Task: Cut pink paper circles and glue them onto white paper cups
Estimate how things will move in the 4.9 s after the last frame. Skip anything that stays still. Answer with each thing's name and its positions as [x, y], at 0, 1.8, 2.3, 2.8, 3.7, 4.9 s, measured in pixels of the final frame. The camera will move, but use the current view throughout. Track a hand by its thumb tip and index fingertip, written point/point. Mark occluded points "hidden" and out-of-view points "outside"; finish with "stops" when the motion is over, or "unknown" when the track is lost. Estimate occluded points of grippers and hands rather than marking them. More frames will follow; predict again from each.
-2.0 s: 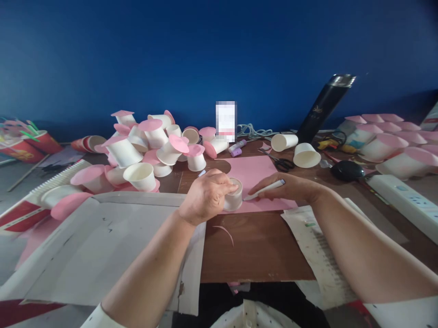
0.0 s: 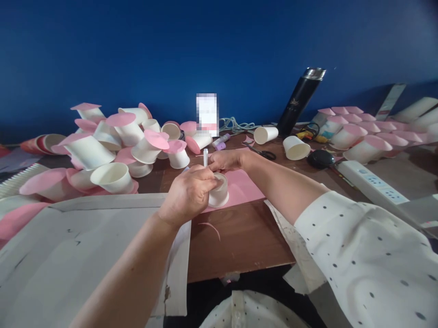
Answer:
white paper cup: [218, 190] [217, 191] [217, 192] [218, 188] [216, 193] [242, 154]
white marker pen: [205, 158] hidden [220, 139] [226, 215] [254, 200] [263, 157]
left hand: [211, 182]/[223, 187] [211, 182]/[221, 187] [210, 182]/[222, 187] [212, 183]/[223, 186] [214, 183]/[223, 188] [179, 169]/[197, 162]
right hand: [202, 178]/[211, 173] [199, 183]/[203, 179] [210, 145]/[216, 152] [214, 221]/[205, 215] [243, 203]/[236, 200] [241, 165]/[253, 140]

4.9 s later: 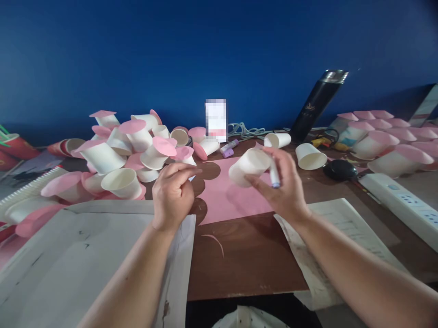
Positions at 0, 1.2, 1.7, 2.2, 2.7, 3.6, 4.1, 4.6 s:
white paper cup: [249, 167] [289, 168] [297, 167] stops
white marker pen: [273, 170] [315, 145] [289, 155] [271, 170] [253, 180] [250, 190] [251, 185] [259, 182]
small lavender pen cap: [192, 179] [192, 179] [192, 179] [198, 179] [204, 178] [219, 180] [218, 181] [223, 188]
left hand: [184, 179]/[203, 172] [200, 186]/[206, 184] [200, 185]/[205, 184] [191, 177]/[190, 179] [204, 179]/[204, 178] [215, 176]/[214, 176] [217, 177]/[214, 179] [229, 192]/[231, 191]
right hand: [248, 177]/[263, 151] [285, 153]/[309, 131] [277, 165]/[277, 147] [263, 172]/[259, 158] [245, 184]/[240, 175] [242, 195]/[234, 183] [244, 190]/[238, 180] [247, 185]/[243, 183]

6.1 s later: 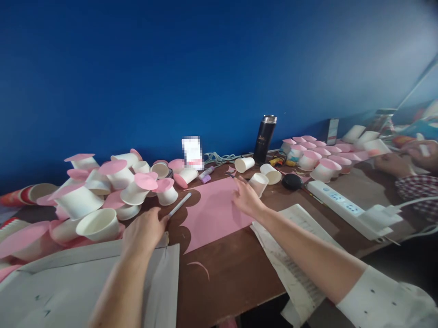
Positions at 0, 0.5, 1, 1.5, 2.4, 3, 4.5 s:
pink paper sheet: [214, 211] [214, 211] [214, 211] [214, 211] [214, 211] [214, 211] [189, 197]
black-handled scissors: [232, 185] [232, 185] [232, 185] [232, 185] [229, 193] [227, 186] [219, 192]
left hand: [167, 213]/[163, 212] [187, 214]/[190, 214] [183, 214]/[186, 215] [181, 212]/[184, 214] [181, 212]/[185, 211] [184, 214]/[187, 215] [174, 199]/[173, 195]

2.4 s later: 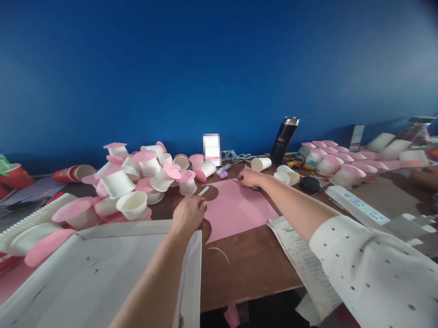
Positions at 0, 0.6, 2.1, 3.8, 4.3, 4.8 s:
pink paper sheet: [234, 208] [234, 208] [213, 188] [193, 162] [190, 163] [199, 174]
black-handled scissors: [253, 187] [252, 180] [254, 181] [266, 162] [253, 178] [279, 155]
left hand: [203, 202]/[205, 202] [205, 204]/[207, 206] [200, 189]/[197, 186] [196, 173]/[194, 176] [202, 181]/[192, 175] [210, 193]/[207, 185]
right hand: [238, 183]/[238, 179] [242, 186]/[238, 179] [249, 169]/[247, 175] [237, 195]/[236, 195] [231, 202]/[230, 208] [242, 187]/[238, 191]

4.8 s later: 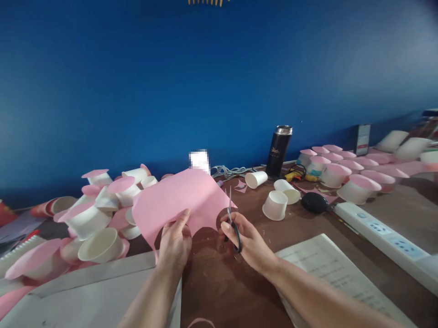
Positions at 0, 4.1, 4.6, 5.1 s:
pink paper sheet: [179, 202] hidden [170, 202] [169, 201]
black-handled scissors: [233, 225] [229, 228] [224, 231] [223, 233]
right hand: [223, 223]/[222, 223] [219, 231]/[221, 232] [214, 240]/[217, 239] [213, 240]/[217, 240]

